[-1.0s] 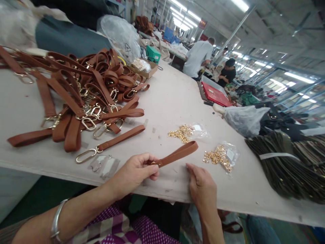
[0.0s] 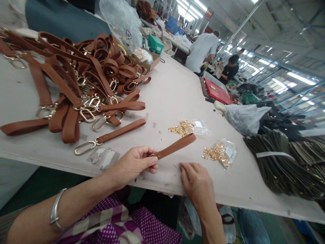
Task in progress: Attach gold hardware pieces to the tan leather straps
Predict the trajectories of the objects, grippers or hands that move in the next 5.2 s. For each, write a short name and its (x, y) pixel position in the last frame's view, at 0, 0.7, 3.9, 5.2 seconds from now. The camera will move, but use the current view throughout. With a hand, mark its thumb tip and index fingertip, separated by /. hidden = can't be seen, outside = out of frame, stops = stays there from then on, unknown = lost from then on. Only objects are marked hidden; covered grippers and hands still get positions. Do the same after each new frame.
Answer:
tan leather wrist strap with gold clasp: (172, 148) (176, 154) hidden hidden
right hand: (183, 169)/(181, 166) (166, 170)/(164, 166) (175, 141)/(172, 138) unknown

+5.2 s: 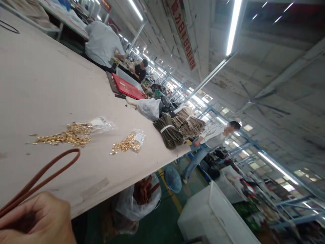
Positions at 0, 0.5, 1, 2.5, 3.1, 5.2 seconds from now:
tan leather wrist strap with gold clasp: hidden hidden (10, 176) (44, 187) (46, 185) (114, 220)

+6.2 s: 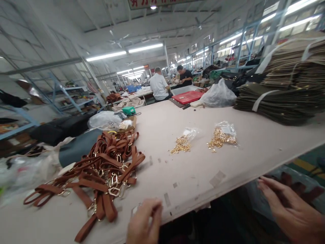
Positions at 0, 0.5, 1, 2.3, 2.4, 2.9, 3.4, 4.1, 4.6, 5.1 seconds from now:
tan leather wrist strap with gold clasp: (131, 168) (131, 168) (129, 168) (170, 168) (170, 169) (176, 169) (181, 171) (172, 169) (180, 171) (183, 172)
left hand: (151, 199)/(152, 195) (118, 182)/(119, 180) (117, 181)/(119, 178) (171, 181)/(174, 174) (171, 182)/(174, 174) (171, 187)/(175, 178) (179, 187)/(180, 180) (170, 179)/(171, 175) (177, 181)/(176, 182) (178, 182)/(177, 184)
right hand: (254, 188)/(253, 180) (187, 164)/(186, 157) (184, 157)/(183, 152) (170, 181)/(171, 183) (170, 182)/(171, 184) (173, 183)/(174, 186) (178, 183)/(181, 183) (213, 150)/(209, 149) (208, 163)/(203, 165) (208, 163)/(206, 167)

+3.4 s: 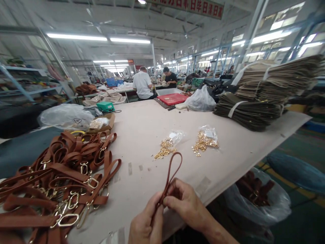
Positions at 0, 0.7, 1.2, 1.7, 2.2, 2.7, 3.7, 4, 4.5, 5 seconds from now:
tan leather wrist strap with gold clasp: (168, 185) (157, 181) (167, 183) (169, 184) (169, 184) (171, 180) (172, 180) (186, 178) (273, 179) hidden
left hand: (164, 205)/(165, 194) (153, 196)/(155, 188) (162, 197)/(160, 197) (163, 198)/(161, 199) (161, 200)/(163, 203) (161, 197)/(166, 199) (166, 202)/(171, 195) (175, 208)/(175, 200) (112, 213)/(108, 206) (98, 190)/(94, 194)
right hand: (163, 200)/(167, 199) (198, 154)/(194, 154) (194, 170)/(189, 171) (194, 169)/(192, 174) (193, 174)/(190, 174) (169, 200)/(165, 203) (169, 196)/(168, 190) (183, 195)/(180, 196) (255, 176)/(261, 185) (244, 173)/(243, 167)

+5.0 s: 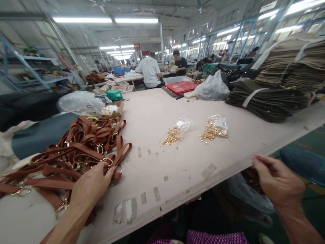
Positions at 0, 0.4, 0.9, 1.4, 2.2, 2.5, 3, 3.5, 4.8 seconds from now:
tan leather wrist strap with gold clasp: (119, 158) (119, 165) (123, 172) (155, 163) (170, 166) (178, 166) (185, 164) (190, 162) (166, 156)
left hand: (113, 166)/(110, 169) (105, 183)/(107, 180) (104, 184)/(110, 183) (145, 179)/(150, 173) (168, 184)/(170, 176) (174, 183)/(177, 174) (178, 183)/(180, 174) (180, 183)/(183, 171) (162, 163)/(164, 163)
right hand: (254, 162)/(253, 156) (182, 149)/(178, 151) (180, 148)/(179, 151) (169, 173)/(168, 175) (169, 185)/(169, 186) (175, 182)/(175, 184) (182, 178)/(183, 181) (184, 177)/(186, 181) (208, 143)/(208, 146)

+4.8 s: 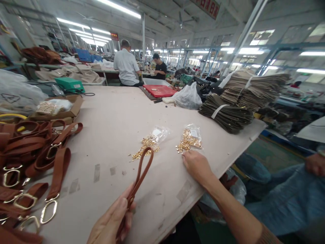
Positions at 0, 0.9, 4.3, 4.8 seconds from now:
tan leather wrist strap with gold clasp: (139, 179) (146, 186) hidden hidden
left hand: (131, 195)/(135, 187) (144, 213)/(146, 214) unknown
right hand: (187, 156)/(186, 159) (147, 216)/(144, 217) unknown

